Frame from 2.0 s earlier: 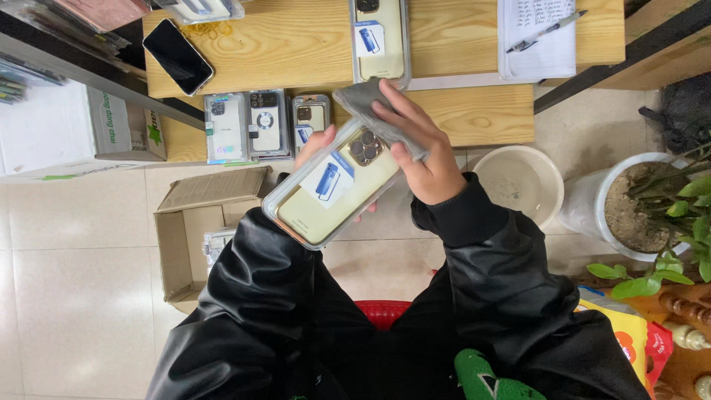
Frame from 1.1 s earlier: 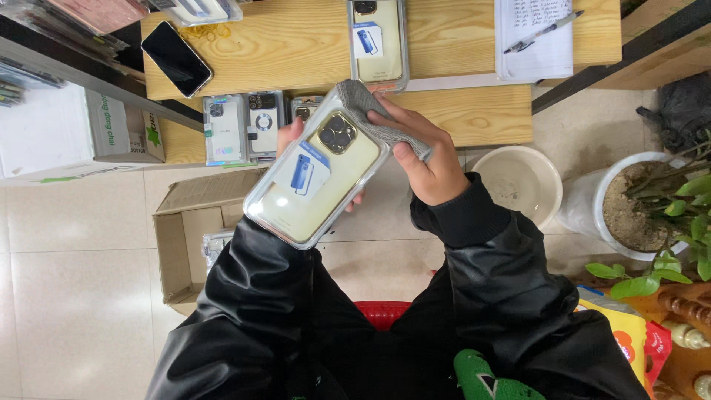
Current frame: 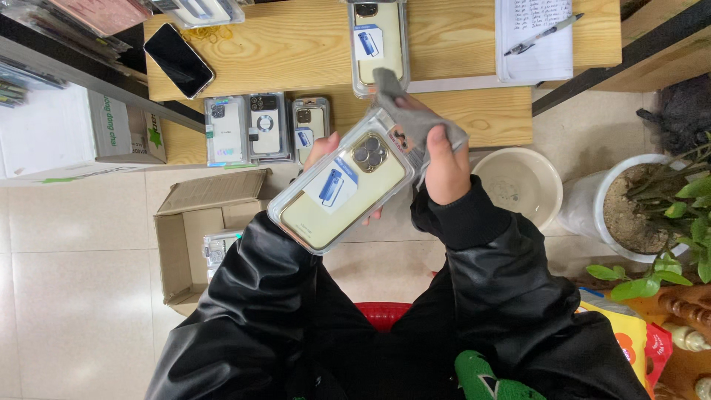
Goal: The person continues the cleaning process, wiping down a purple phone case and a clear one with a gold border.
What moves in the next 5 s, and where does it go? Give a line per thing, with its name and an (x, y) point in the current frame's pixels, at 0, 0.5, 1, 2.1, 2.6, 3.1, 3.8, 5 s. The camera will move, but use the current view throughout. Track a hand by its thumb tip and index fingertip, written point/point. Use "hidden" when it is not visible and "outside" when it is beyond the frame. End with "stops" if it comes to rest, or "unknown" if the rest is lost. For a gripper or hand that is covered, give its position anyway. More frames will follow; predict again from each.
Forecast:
packaged clear phone case with gold border: (347, 180) (327, 175) (338, 191) (324, 172) (334, 179) (342, 190) (340, 166) (338, 161)
gray cleaning cloth: (413, 114) (380, 120) (379, 118) (379, 119) (392, 119) (383, 119) (390, 112) (393, 110)
left hand: (334, 140)/(392, 171) (308, 124)/(377, 155) (336, 134)/(393, 185) (307, 127)/(373, 155) (319, 129)/(384, 163) (340, 141)/(390, 168) (313, 129)/(380, 144) (298, 129)/(369, 127)
right hand: (438, 130)/(402, 105) (397, 150)/(371, 116) (393, 150)/(369, 118) (396, 148)/(374, 118) (403, 136)/(378, 109) (398, 144)/(376, 116) (402, 132)/(386, 104) (401, 132)/(389, 103)

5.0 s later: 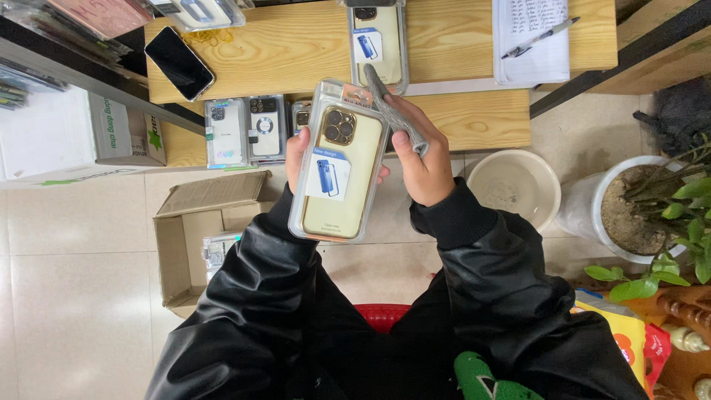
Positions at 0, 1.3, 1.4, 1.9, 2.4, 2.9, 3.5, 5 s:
packaged clear phone case with gold border: (339, 162) (340, 140) (329, 131) (334, 134) (297, 113) (269, 118) (268, 129) (281, 111)
gray cleaning cloth: (393, 111) (390, 132) (382, 143) (411, 128) (373, 154) (356, 167) (329, 191) (334, 183)
left hand: (298, 130)/(369, 128) (299, 116)/(338, 103) (298, 115)/(338, 102) (293, 109)/(336, 92) (257, 112)/(290, 92) (226, 130)/(301, 90) (240, 133)/(272, 108) (301, 112)/(260, 103)
right hand: (401, 133)/(389, 104) (402, 144)/(379, 112) (393, 156)/(367, 125) (453, 145)/(452, 127) (383, 171)/(353, 142) (377, 170)/(350, 141) (328, 226)/(314, 186) (322, 217)/(316, 182)

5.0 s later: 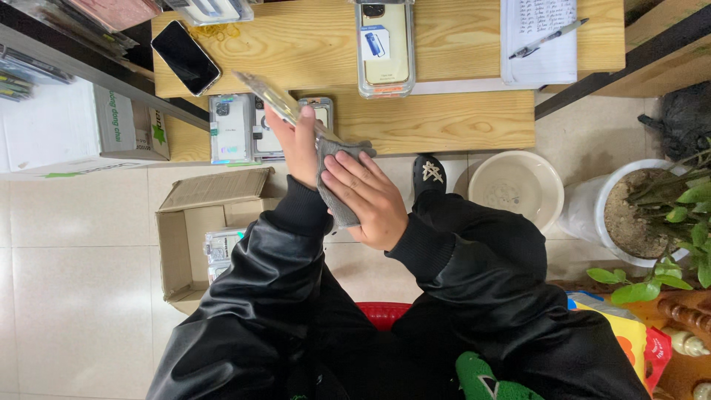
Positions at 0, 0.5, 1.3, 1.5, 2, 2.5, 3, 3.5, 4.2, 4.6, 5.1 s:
packaged clear phone case with gold border: (287, 108) (347, 82) (397, 131) (364, 105) (354, 87) (379, 89) (394, 92) (403, 96) (419, 152) (395, 173) (394, 175)
gray cleaning cloth: (339, 181) (366, 160) (445, 114) (427, 132) (350, 178) (366, 190) (375, 189) (385, 180) (486, 108) (443, 134) (437, 135)
left hand: (307, 109)/(266, 100) (355, 146)/(338, 85) (381, 212)/(399, 127) (381, 165)/(360, 91) (340, 131)/(346, 98) (355, 150)/(367, 99) (365, 197)/(378, 115) (387, 204)/(384, 115) (372, 231)/(413, 157) (393, 222)/(413, 139) (389, 204)/(415, 141)
right hand: (326, 214)/(321, 180) (358, 195)/(352, 152) (450, 137)/(445, 93) (431, 166)/(420, 113) (347, 215)/(336, 179) (374, 226)/(349, 191) (385, 218)/(361, 179) (383, 193)/(365, 162) (505, 107)/(505, 64) (460, 119)/(432, 107) (431, 148)/(417, 118)

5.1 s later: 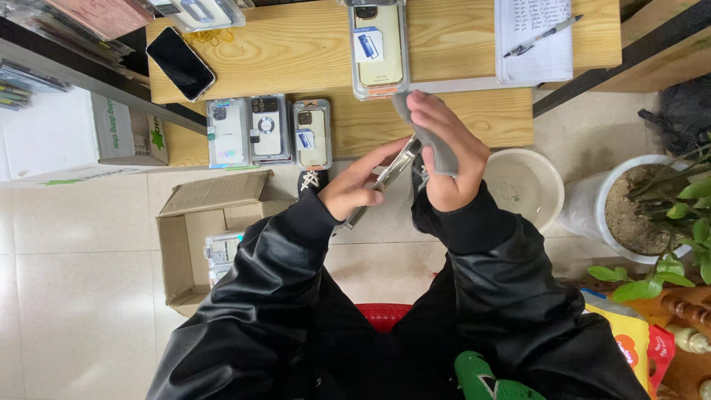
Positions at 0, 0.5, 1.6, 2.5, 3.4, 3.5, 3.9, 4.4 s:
packaged clear phone case with gold border: (389, 176) (387, 164) (350, 147) (367, 168) (338, 127) (314, 120) (308, 114) (376, 185)
gray cleaning cloth: (428, 136) (440, 137) (408, 134) (378, 140) (345, 175) (336, 173) (337, 173) (380, 130)
left hand: (384, 205)/(409, 141) (366, 209)/(401, 151) (336, 130)/(359, 123) (333, 144)/(357, 119) (308, 129)/(352, 109) (271, 116)/(305, 90) (258, 116)/(288, 94) (337, 142)/(368, 143)
right hand: (422, 149)/(408, 118) (444, 111)/(420, 103) (429, 117)/(409, 107) (338, 207)/(330, 154) (324, 237)/(311, 180) (316, 240)/(303, 190) (313, 240)/(302, 184) (351, 187)/(347, 129)

